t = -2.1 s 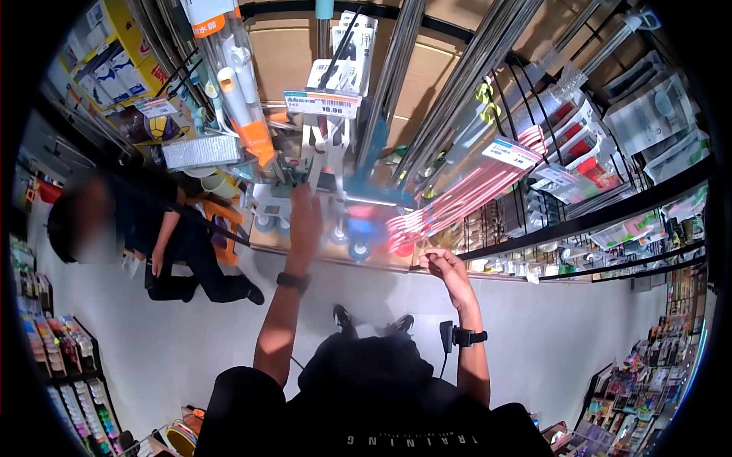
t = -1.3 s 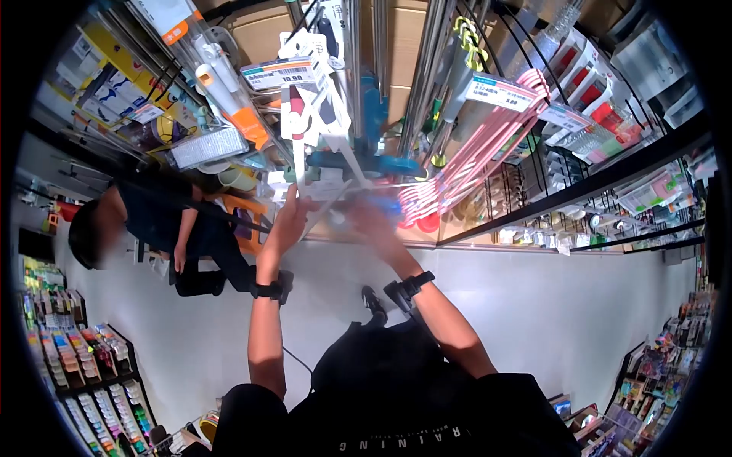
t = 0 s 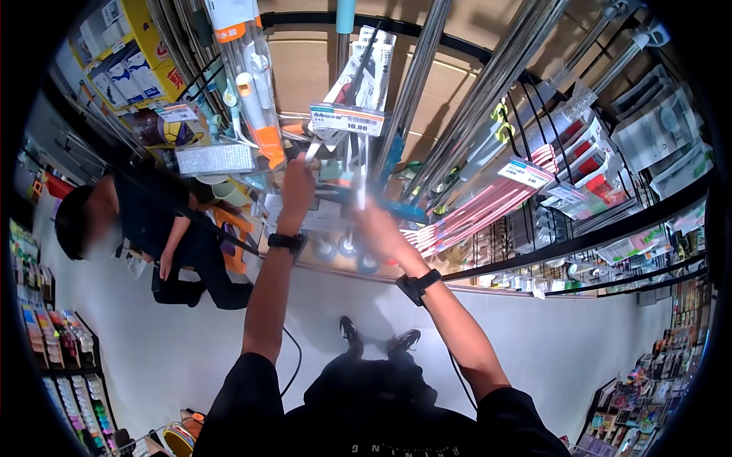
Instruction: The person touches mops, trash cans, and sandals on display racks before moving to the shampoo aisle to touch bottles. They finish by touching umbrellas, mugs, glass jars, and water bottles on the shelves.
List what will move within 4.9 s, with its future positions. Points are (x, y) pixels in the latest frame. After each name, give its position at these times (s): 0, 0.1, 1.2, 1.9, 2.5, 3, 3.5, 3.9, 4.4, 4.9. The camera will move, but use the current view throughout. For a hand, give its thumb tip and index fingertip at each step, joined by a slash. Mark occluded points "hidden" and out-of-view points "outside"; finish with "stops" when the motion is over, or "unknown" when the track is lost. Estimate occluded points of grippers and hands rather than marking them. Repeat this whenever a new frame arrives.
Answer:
white long-handled brush with card label: (329, 123) (330, 126) (328, 117) (325, 111) (355, 123) (363, 98) stops
blue-headed mop with steel pole: (383, 171) (383, 171) (383, 171) (383, 171) (383, 171) (383, 171) (395, 176) (398, 207) (392, 225) (389, 237)
left hand: (309, 168)/(309, 157) (313, 164)/(314, 156) (313, 258)/(311, 242) (316, 275)/(314, 266) (315, 273)/(313, 262) (308, 207)/(303, 190) (391, 191)/(388, 171) (392, 202)/(386, 190) (388, 221)/(381, 215) (414, 203)/(399, 195)
right hand: (357, 211)/(358, 205) (357, 213)/(358, 207) (293, 162)/(294, 159) (290, 141)/(290, 143) (339, 177)/(349, 167) (383, 210)/(383, 205) (396, 227)/(403, 208) (435, 234)/(441, 219) (415, 258)/(421, 245) (391, 275)/(397, 265)

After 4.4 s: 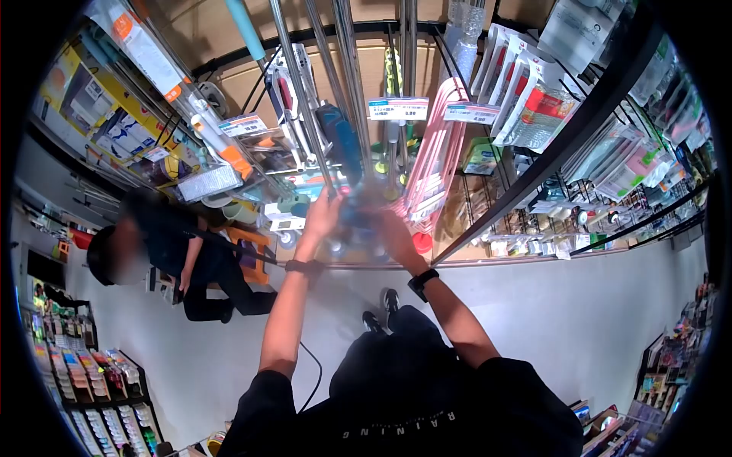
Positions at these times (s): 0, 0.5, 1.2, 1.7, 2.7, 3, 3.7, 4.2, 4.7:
blue-headed mop with steel pole: (341, 200) (333, 214) (316, 204) (312, 198) (306, 203) (310, 217) (307, 206) (319, 190) (346, 153)
left hand: (338, 198)/(333, 194) (331, 172)/(319, 169) (326, 148)/(319, 159) (322, 146)/(316, 154) (311, 155)/(306, 154) (272, 192)/(276, 175) (326, 194)/(284, 187) (335, 182)/(301, 171) (346, 179)/(327, 163)
right hand: (371, 226)/(375, 214) (364, 249)/(370, 240) (333, 232)/(342, 220) (318, 217)/(321, 218) (309, 224)/(306, 227) (316, 238)/(313, 242) (309, 245)/(310, 238) (334, 240)/(339, 229) (429, 253)/(425, 253)

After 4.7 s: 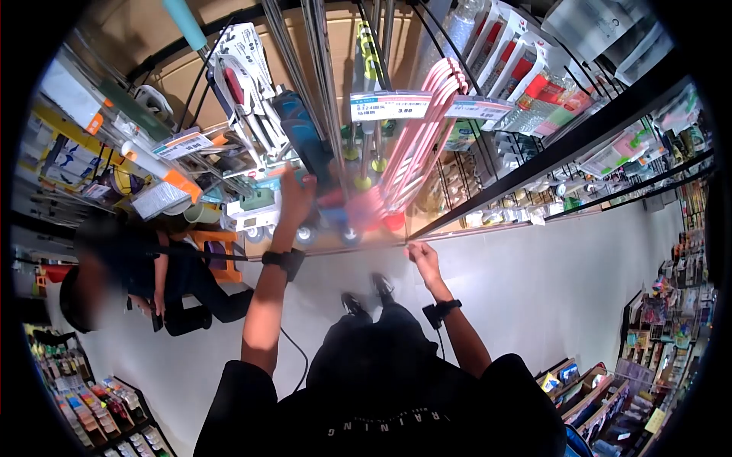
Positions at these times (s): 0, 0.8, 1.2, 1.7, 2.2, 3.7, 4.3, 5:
bundle of pink hangers: (417, 143) (417, 143) (418, 147) (407, 151) (404, 182) hidden hidden hidden
left hand: (313, 177)/(289, 160) (363, 218)/(366, 203) (348, 253)/(337, 239) (311, 342)/(314, 339) (313, 380)/(312, 378) outside outside outside
right hand: (412, 246)/(407, 245) (417, 186)/(420, 174) (410, 187)/(409, 168) (413, 209)/(407, 203) (361, 263)/(353, 258) outside outside outside

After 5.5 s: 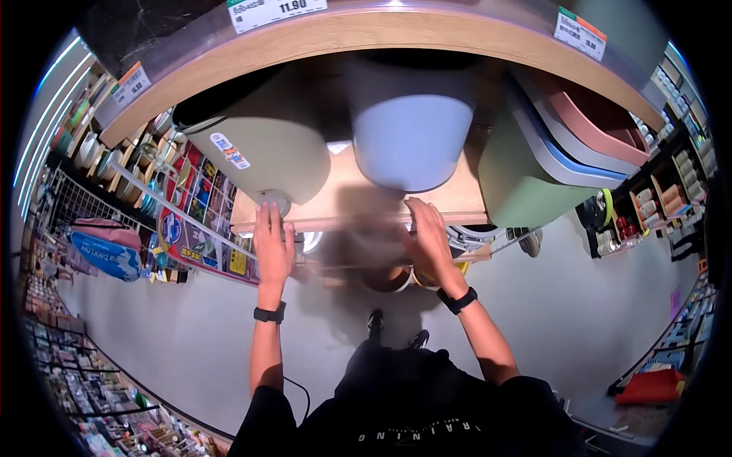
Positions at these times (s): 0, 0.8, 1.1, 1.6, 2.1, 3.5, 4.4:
stack of pastel trash cans: (551, 154) (551, 154) (557, 156) (557, 167) (538, 143) stops
left hand: (289, 226)/(274, 205) (390, 220)/(394, 196) (485, 176)/(505, 144) (587, 177)/(604, 115) (584, 170)/(584, 102) (556, 273)/(550, 255) (562, 226)/(556, 226)
right hand: (405, 227)/(412, 202) (544, 237)/(553, 230) (613, 189)/(638, 175) (613, 171)/(641, 150) (568, 191)/(612, 174) (615, 262)/(611, 261) (588, 156)/(584, 157)

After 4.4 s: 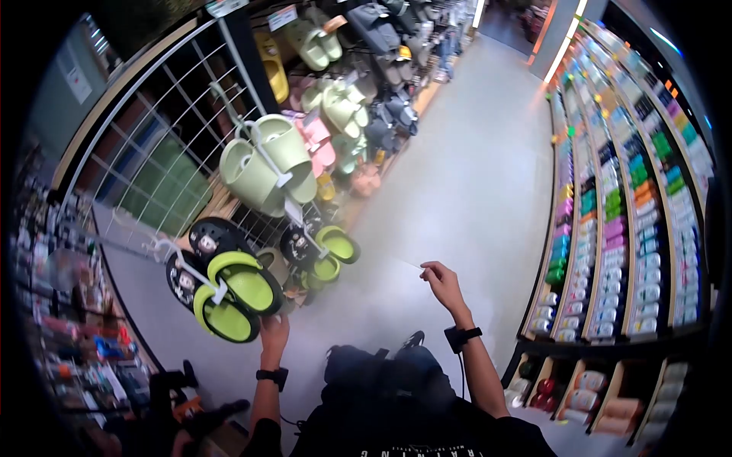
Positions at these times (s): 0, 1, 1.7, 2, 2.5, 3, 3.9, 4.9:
pair of black and lime clogs: (223, 283) (224, 282) (224, 278) (231, 257) stops
pair of black and lime clogs: (320, 246) (309, 244) (316, 243) (317, 241) (322, 244) (324, 245) (320, 244) (346, 221)
left hand: (282, 315)/(275, 308) (255, 318)/(260, 313) (280, 319)/(256, 338) (311, 291)/(303, 290) (325, 275)/(314, 276) (322, 279)/(316, 280) (325, 277)/(317, 287) (416, 206)/(415, 212)
right hand: (427, 271)/(421, 268) (328, 256)/(321, 242) (336, 243)/(321, 228) (341, 244)/(331, 223) (341, 241)/(342, 237) (339, 242)/(341, 231) (355, 255)/(357, 232) (489, 221)/(490, 226)

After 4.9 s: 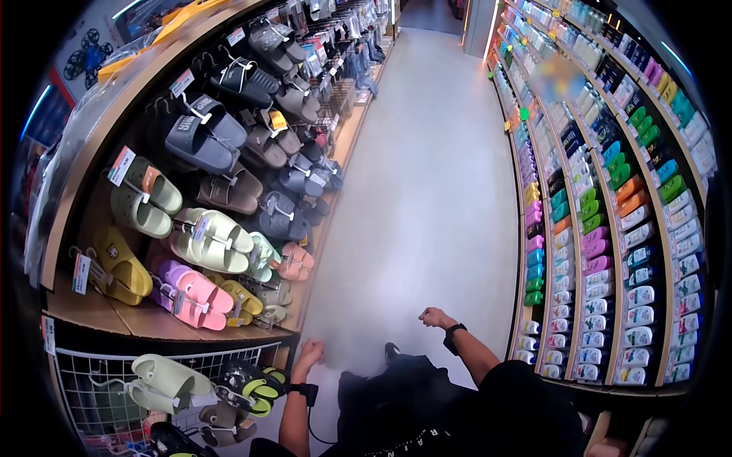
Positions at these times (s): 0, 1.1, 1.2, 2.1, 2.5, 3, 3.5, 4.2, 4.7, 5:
left hand: (321, 342)/(323, 345) (476, 239)/(470, 239) (504, 246)/(497, 247) (644, 213)/(649, 211) (650, 213)/(652, 214) (646, 210)/(649, 210) (618, 207)/(624, 207) (564, 262)/(563, 262) (536, 357)/(537, 356) (497, 424)/(495, 425)
right hand: (418, 320)/(423, 322) (531, 342)/(526, 342) (542, 336)/(538, 335) (648, 229)/(657, 234) (647, 219)/(652, 224) (644, 220)/(649, 230) (636, 229)/(641, 236) (508, 364)/(510, 365) (417, 404)/(420, 407) (356, 427)/(358, 428)

